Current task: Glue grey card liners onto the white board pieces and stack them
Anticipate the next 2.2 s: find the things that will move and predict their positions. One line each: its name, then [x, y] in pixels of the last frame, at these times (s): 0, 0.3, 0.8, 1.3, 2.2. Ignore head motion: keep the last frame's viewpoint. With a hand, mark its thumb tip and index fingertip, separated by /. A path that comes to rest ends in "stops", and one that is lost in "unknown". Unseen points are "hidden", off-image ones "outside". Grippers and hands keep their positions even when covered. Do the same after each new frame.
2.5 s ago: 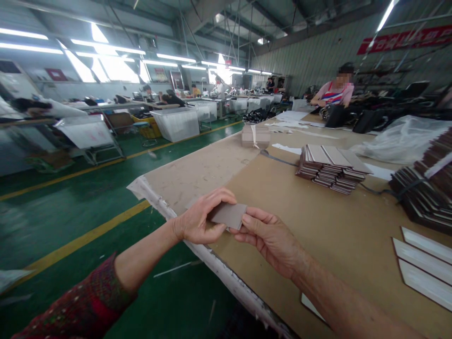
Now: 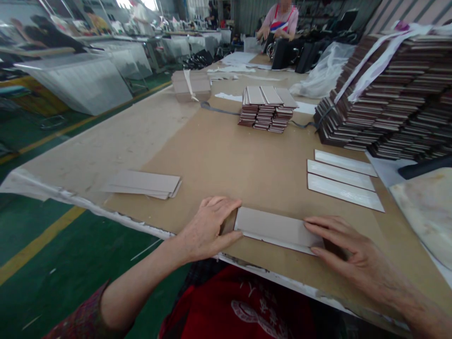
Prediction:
left hand: [239, 233]/[243, 205] [239, 232]/[243, 206] [238, 230]/[243, 206] [237, 229]/[245, 218] [238, 229]/[244, 219]

